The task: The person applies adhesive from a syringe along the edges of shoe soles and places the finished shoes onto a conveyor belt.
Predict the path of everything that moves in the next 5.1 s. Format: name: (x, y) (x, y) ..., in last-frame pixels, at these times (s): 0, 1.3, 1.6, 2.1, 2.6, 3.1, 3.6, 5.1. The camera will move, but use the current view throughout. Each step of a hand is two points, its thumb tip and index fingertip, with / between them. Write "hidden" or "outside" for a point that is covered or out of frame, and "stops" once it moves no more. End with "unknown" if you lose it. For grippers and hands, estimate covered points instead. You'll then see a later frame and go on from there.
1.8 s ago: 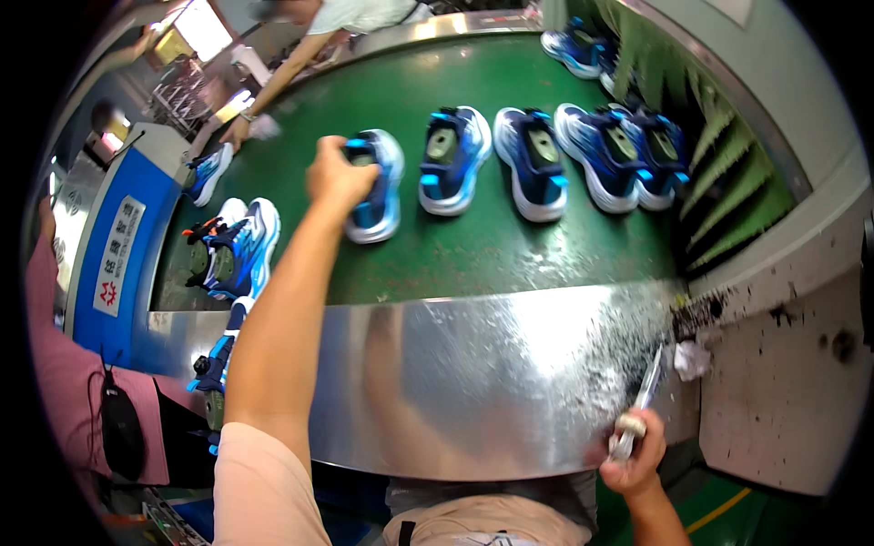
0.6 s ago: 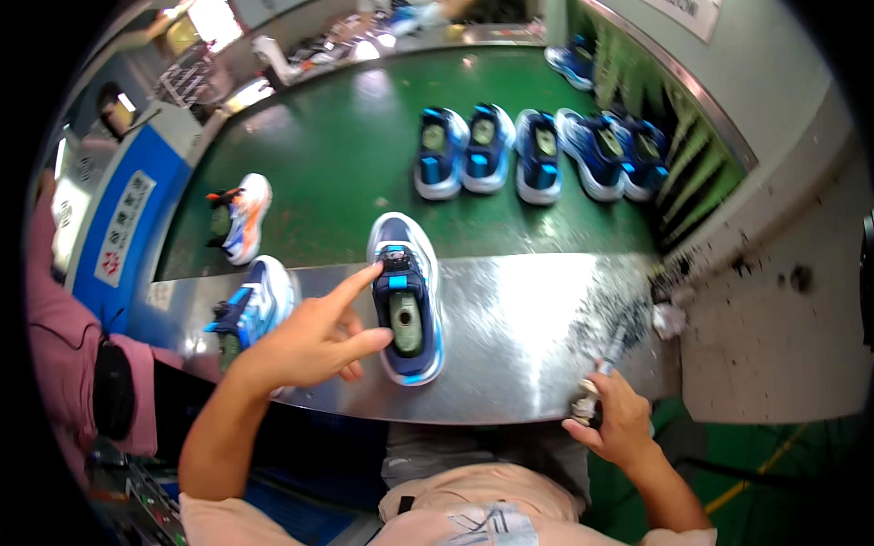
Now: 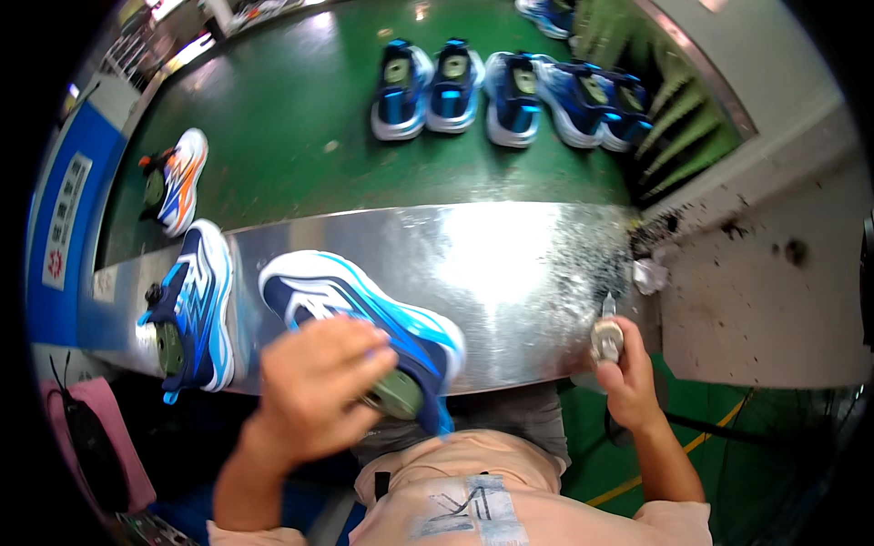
adhesive syringe with taped grip: (608, 332) (286, 306) (387, 329) (461, 388) (529, 387) (544, 363) (569, 353) (415, 312)
navy and blue sneaker: (369, 334) (406, 360) (390, 362) (374, 362) (372, 362) (393, 347) (469, 330) (379, 379)
left hand: (377, 390)/(387, 358) (411, 440)/(417, 424) (409, 442)/(421, 425) (399, 433)/(407, 422) (392, 422)/(397, 402) (392, 389)/(396, 347) (455, 328)/(460, 263) (397, 435)/(397, 428)
right hand: (606, 360)/(605, 320) (233, 214)/(299, 286) (511, 274)/(380, 317) (597, 401)/(464, 380) (665, 365)/(525, 382) (642, 349)/(520, 363) (649, 367)/(541, 351) (481, 189)/(403, 296)

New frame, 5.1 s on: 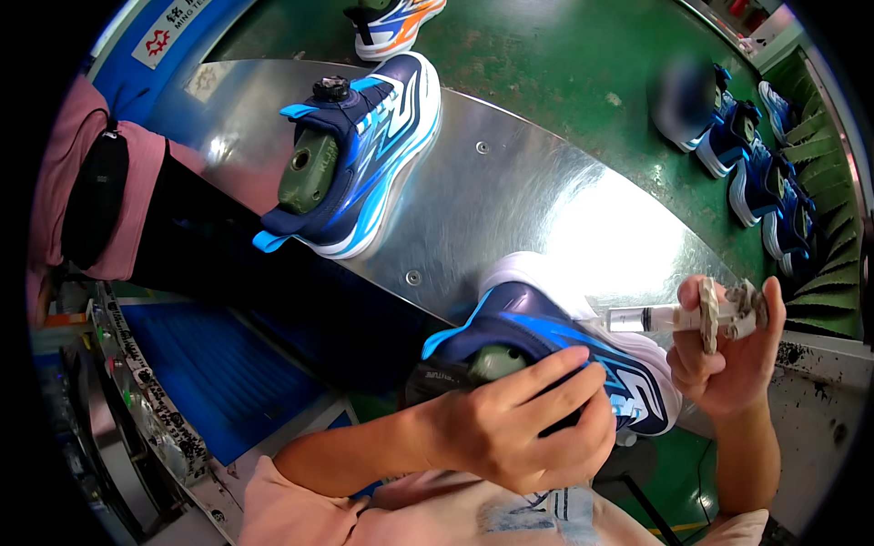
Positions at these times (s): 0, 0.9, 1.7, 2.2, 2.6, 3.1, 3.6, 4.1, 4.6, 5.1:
adhesive syringe with taped grip: (672, 318) (701, 459) (684, 468) (672, 449) (727, 434) (705, 390) (710, 381) (750, 412) (747, 417) (741, 405)
navy and blue sneaker: (553, 348) (531, 379) (590, 357) (628, 324) (637, 222) (644, 81) stops
white and orange sneaker: (396, 23) (396, 23) (396, 23) (396, 23) (396, 23) (396, 23) (488, 27) (605, 257) (616, 343) (591, 325)
left hand: (585, 426)/(599, 422) (521, 433)/(538, 437) (572, 397)/(603, 353) (621, 338)/(653, 257) (651, 194)/(643, 134) outside (437, 16)/outside (507, 256)/(626, 113) (583, 377)/(623, 365) (586, 399)/(611, 396)
right hand: (776, 265)/(685, 302) (786, 493)/(700, 455) (723, 535)/(678, 470) (685, 543)/(669, 452) (699, 523)/(729, 418) (654, 425)/(702, 389) (667, 418)/(710, 380) (768, 437)/(741, 395) (766, 437)/(743, 402) (771, 432)/(734, 388)

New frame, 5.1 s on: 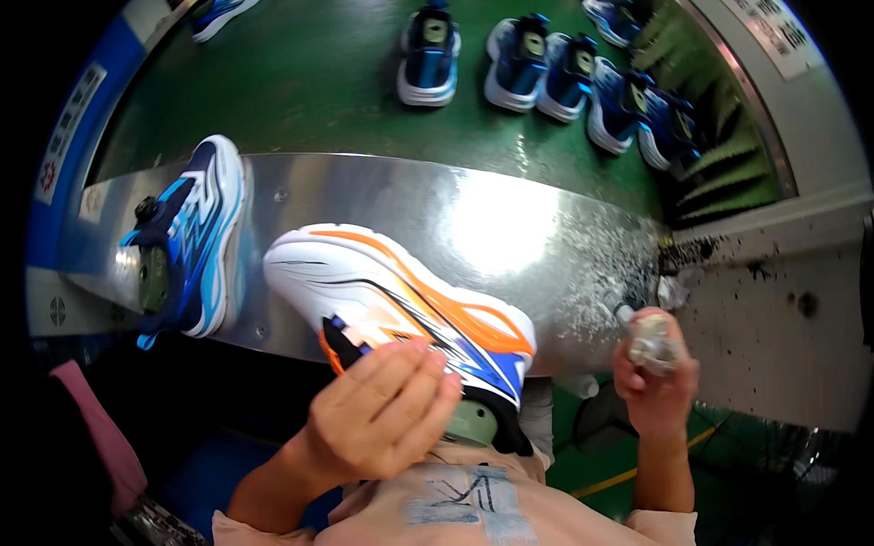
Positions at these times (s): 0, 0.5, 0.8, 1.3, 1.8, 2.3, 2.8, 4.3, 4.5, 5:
adhesive syringe with taped grip: (645, 334) (330, 226) (315, 221) (444, 301) (570, 413) (593, 390) (607, 365) (470, 274) (442, 325) (566, 415)
white and orange sneaker: (403, 321) (398, 322) (405, 326) (391, 322) (408, 337) (451, 329) (501, 298) (398, 345) (380, 356) (399, 376)
left hand: (429, 392)/(447, 383) (449, 427)/(461, 403) (450, 429)/(460, 401) (442, 430)/(455, 411) (419, 411)/(433, 401) (431, 388)/(438, 358) (441, 342)/(515, 267) (386, 376)/(404, 372) (379, 409)/(390, 417) (369, 428)/(365, 438)
right hand: (696, 351)/(633, 317) (449, 60)/(316, 209) (381, 55)/(301, 205) (631, 289)/(452, 301) (688, 431)/(552, 402) (690, 401)/(574, 385) (667, 379)/(574, 352) (560, 200)/(460, 266) (553, 238)/(440, 325) (701, 440)/(554, 406)

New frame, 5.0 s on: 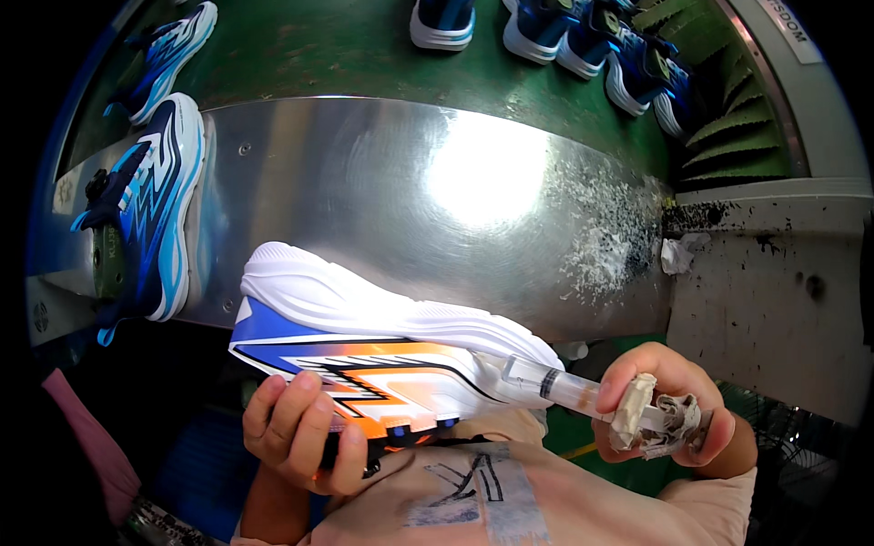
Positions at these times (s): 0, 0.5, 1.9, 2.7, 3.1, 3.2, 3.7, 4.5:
adhesive syringe with taped grip: (594, 399) (634, 399) (594, 389) (622, 284) (620, 286) (619, 288) (628, 280) (638, 287)
white and orange sneaker: (389, 348) (414, 341) (505, 249) outside stops
navy and blue sneaker: (164, 61) (164, 61) (164, 61) (164, 61) (175, 51) (198, 36) (405, 123) (421, 272)
left hand: (357, 409)/(353, 425) (372, 396)/(336, 374) (425, 233)/(425, 143) outside (156, 88)/(131, 82) (187, 28)/(158, 35) (337, 192)/(281, 190) (364, 315)/(388, 248)
right hand: (745, 432)/(573, 384) (729, 422)/(625, 390) (603, 491)/(592, 385) (573, 334)/(612, 284) (571, 331)/(616, 283) (574, 326)/(617, 280) (589, 324)/(622, 274) (622, 313)/(635, 271)

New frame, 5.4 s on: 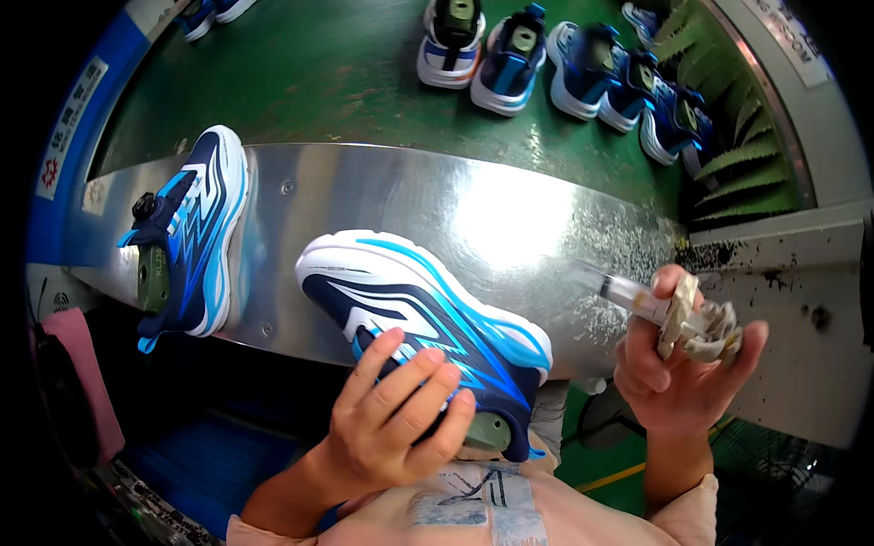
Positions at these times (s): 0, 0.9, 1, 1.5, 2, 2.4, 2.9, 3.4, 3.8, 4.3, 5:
adhesive syringe with taped grip: (655, 310) (334, 237) (357, 243) (547, 355) (585, 414) (606, 397) (620, 387) (642, 378) (638, 402) (621, 378) (530, 342)
navy and blue sneaker: (430, 334) (460, 331) (459, 333) (434, 332) (424, 341) (436, 341) (477, 321) (543, 343) (556, 352) (549, 333) (435, 353)
left hand: (450, 405)/(463, 401) (470, 434)/(476, 422) (469, 433)/(476, 422) (456, 424)/(464, 423) (440, 405)/(452, 406) (428, 404)/(457, 381) (437, 358)/(495, 299) (531, 366)/(552, 274) (566, 344)/(550, 270) (562, 378)/(600, 310) (449, 414)/(463, 417)
right hand: (751, 312)/(636, 286) (337, 52)/(362, 224) (380, 61)/(388, 231) (702, 378)/(541, 348) (701, 440)/(570, 403) (703, 405)/(593, 395) (684, 403)/(586, 375) (693, 406)/(608, 366) (682, 450)/(606, 386) (674, 381)/(632, 368) (677, 302)/(521, 339)

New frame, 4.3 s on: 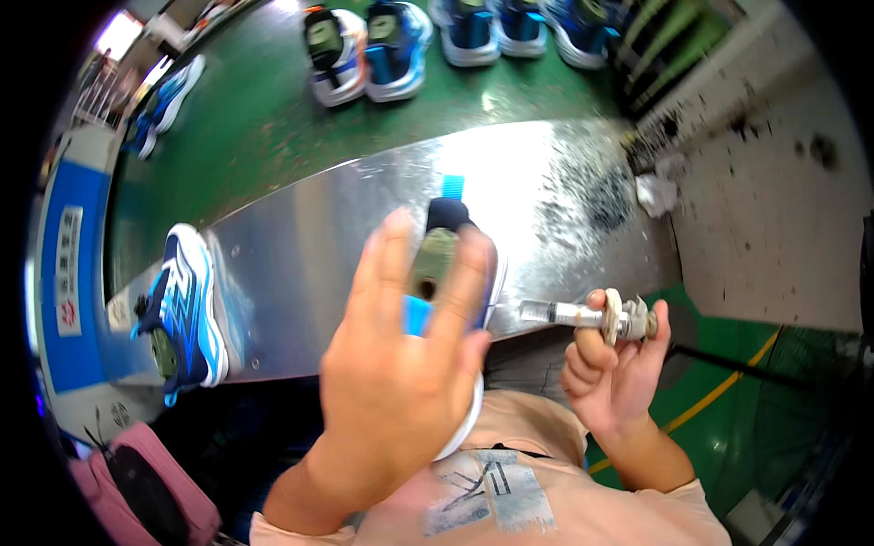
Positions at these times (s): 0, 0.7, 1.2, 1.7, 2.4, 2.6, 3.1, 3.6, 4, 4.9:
adhesive syringe with taped grip: (584, 317) (316, 313) (498, 356) (616, 343) (584, 341) (579, 307) (574, 339) (616, 267) (618, 251) (611, 258)
navy and blue sneaker: (453, 293) (383, 344) (390, 362) (396, 344) (413, 305) (418, 290) (422, 259) (254, 90) (307, 74) (307, 74)
navy and blue sneaker: (180, 311) (180, 311) (180, 311) (180, 311) (180, 311) (180, 311) (180, 311) (180, 311) (180, 311) (342, 304)
left hand: (467, 338)/(466, 252) (378, 397)/(378, 397) (365, 411)/(361, 412) (373, 388)/(332, 364) (381, 348)/(346, 284) (378, 338)/(353, 245) (391, 289)/(351, 198) (236, 95)/(232, 91) (255, 91)/(243, 85) (274, 245)/(290, 215)
right hand: (662, 301)/(589, 301) (346, 223)/(387, 310) (691, 360)/(530, 352) (740, 368)/(588, 364) (652, 478)/(576, 370) (637, 461)/(570, 335) (594, 495)/(556, 377) (594, 371)/(590, 294) (611, 317)/(614, 286) (411, 350)/(374, 298)

